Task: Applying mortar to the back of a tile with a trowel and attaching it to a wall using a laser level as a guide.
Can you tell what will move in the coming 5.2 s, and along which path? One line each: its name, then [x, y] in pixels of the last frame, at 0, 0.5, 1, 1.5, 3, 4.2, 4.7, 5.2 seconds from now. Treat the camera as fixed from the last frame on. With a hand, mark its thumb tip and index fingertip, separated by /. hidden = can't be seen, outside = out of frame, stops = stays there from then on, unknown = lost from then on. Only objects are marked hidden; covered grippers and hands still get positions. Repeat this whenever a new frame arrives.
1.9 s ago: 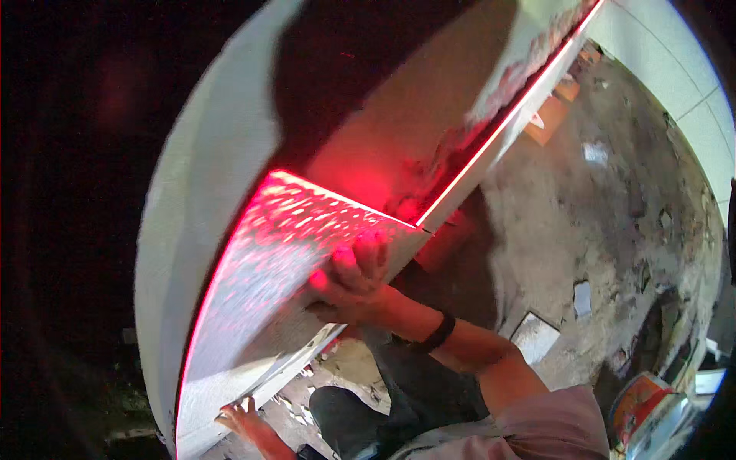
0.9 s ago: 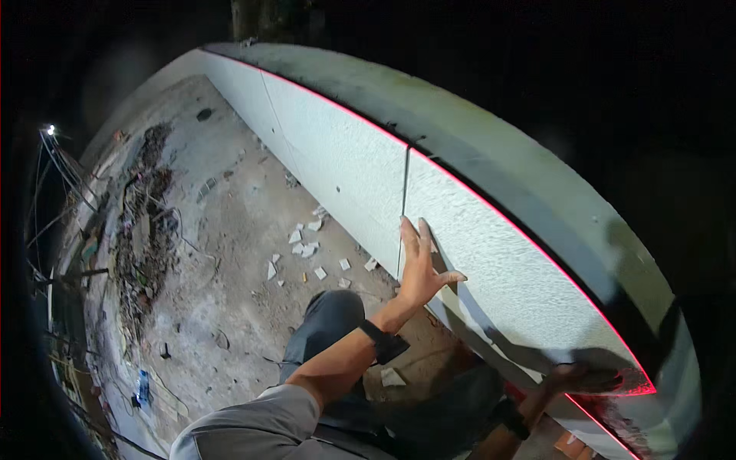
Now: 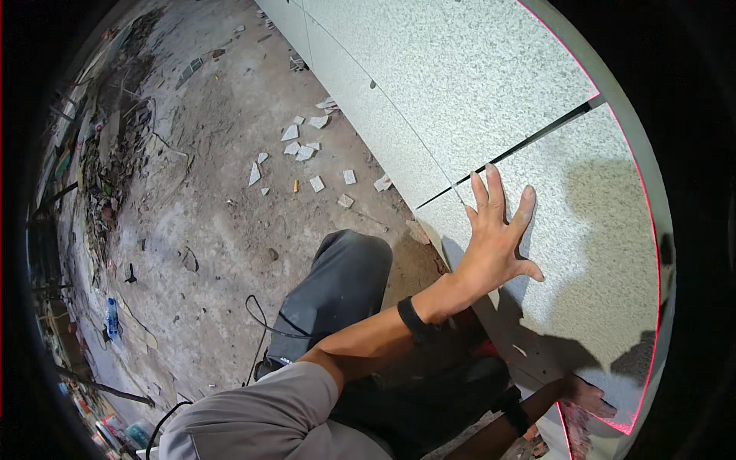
large speckled white tile: [563, 270] [579, 279] [588, 318] [588, 334] [603, 364] [606, 354] [585, 387] [587, 371]
left hand: [536, 279]/[534, 190] [574, 238]/[546, 144] [576, 160]/[549, 84] [600, 120]/[617, 64] [660, 322]/[699, 330] [630, 317]/[652, 313] [610, 416]/[617, 431] [611, 412]/[622, 425]

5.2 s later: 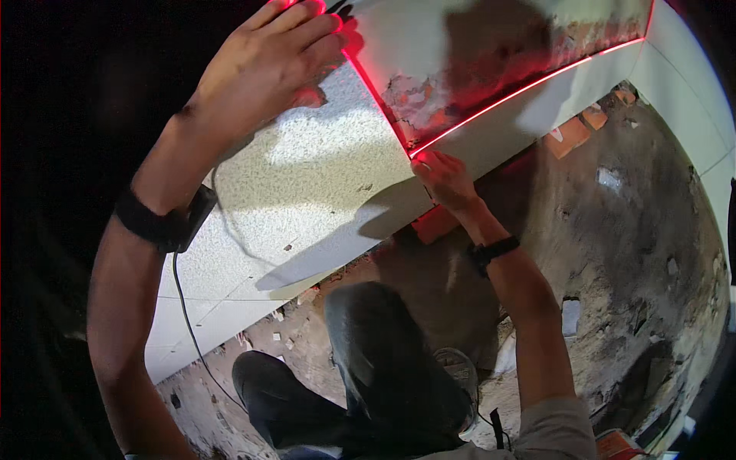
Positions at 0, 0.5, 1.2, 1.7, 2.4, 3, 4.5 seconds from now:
large speckled white tile: [287, 178] [276, 182] [272, 182] [274, 179] [272, 179] [276, 179] [209, 242]
left hand: [316, 94]/[348, 33] [320, 83]/[320, 36] [312, 74]/[320, 34] [313, 72]/[319, 30] [311, 88]/[320, 34] [320, 81]/[329, 30] unknown
right hand: [421, 174]/[417, 167] [419, 168]/[417, 163] [420, 155]/[420, 152] [421, 151]/[421, 149] [419, 153]/[418, 151] [419, 154]/[416, 150] [262, 237]/[283, 235]

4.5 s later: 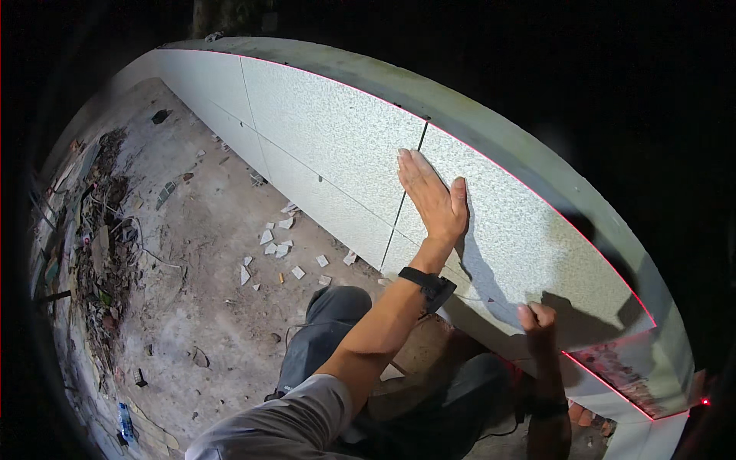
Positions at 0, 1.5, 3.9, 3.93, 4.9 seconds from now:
large speckled white tile: [506, 244] [494, 247] [548, 290] stops
right hand: [529, 304]/[533, 320] [480, 262]/[484, 281] outside outside unknown

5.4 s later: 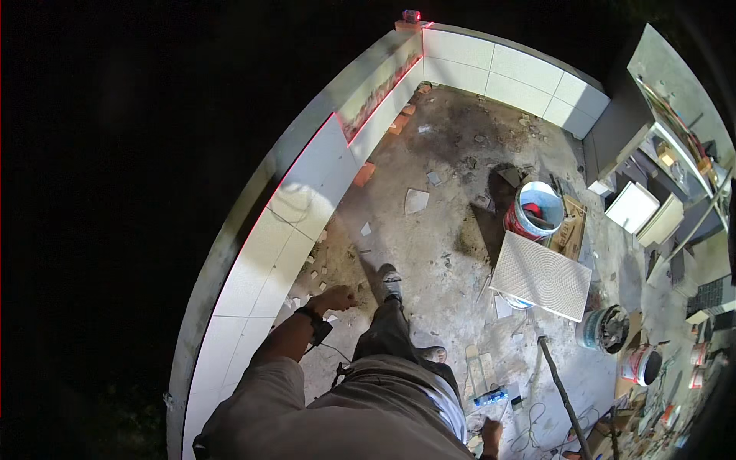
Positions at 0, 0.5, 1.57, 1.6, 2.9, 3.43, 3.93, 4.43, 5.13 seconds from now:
mortar trowel: hidden hidden hidden hidden hidden hidden [612, 334] [598, 344] [623, 327]
left hand: [357, 303]/[349, 304] [377, 296]/[368, 299] [494, 266]/[494, 261] [495, 269]/[495, 265] [498, 329]/[498, 323] [537, 339]/[525, 343] [566, 338]/[555, 337] [556, 375]/[534, 369] [543, 371]/[519, 364]
right hand: [489, 418]/[487, 425] [464, 432]/[460, 434] [515, 412]/[513, 415] [519, 412]/[515, 416] [594, 401]/[594, 398] [622, 345]/[622, 342] [610, 340]/[607, 340] [594, 358]/[594, 360] [631, 341]/[630, 341]

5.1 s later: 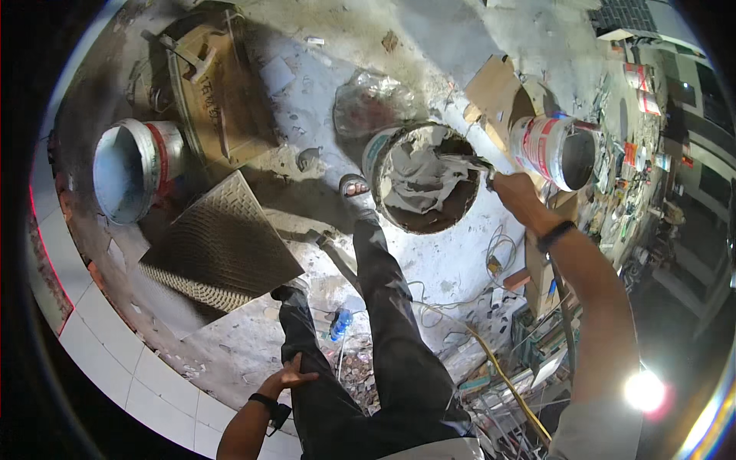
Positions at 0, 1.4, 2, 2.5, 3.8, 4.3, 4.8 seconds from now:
mortar trowel: [466, 163] [447, 214] [298, 280] [440, 215] [437, 201] [287, 292] [422, 228]
left hand: [317, 377]/[298, 355] [306, 367]/[282, 341] [303, 371]/[287, 347] [311, 372]/[296, 349] [295, 364]/[282, 343] [262, 366]/[258, 355] [265, 381]/[261, 373]
right hand: [504, 190]/[502, 186] [431, 262]/[439, 264] [353, 324]/[344, 313] [478, 262]/[478, 249] [427, 238]/[432, 242] [336, 341]/[336, 329] [465, 264]/[466, 254]

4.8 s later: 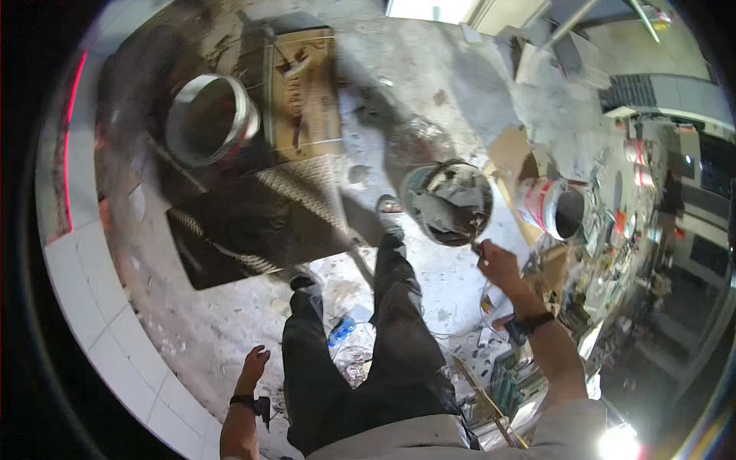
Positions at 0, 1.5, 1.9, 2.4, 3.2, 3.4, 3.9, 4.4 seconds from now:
mortar trowel: [458, 225] [482, 233] [287, 228] [496, 222] [472, 224] [491, 230] [311, 222] [306, 223]
left hand: [268, 353]/[263, 346] [260, 321]/[256, 313] [279, 343]/[275, 337] [277, 332]/[274, 326] [300, 302]/[294, 291] [281, 306]/[275, 294] [243, 365]/[241, 360] [245, 348]/[243, 339]
right hand: [485, 257]/[486, 250] [487, 286]/[492, 278] [316, 260]/[314, 245] [518, 242]/[519, 239] [492, 257]/[495, 251] [506, 274]/[510, 265] [353, 252]/[358, 242] [343, 265]/[345, 259]

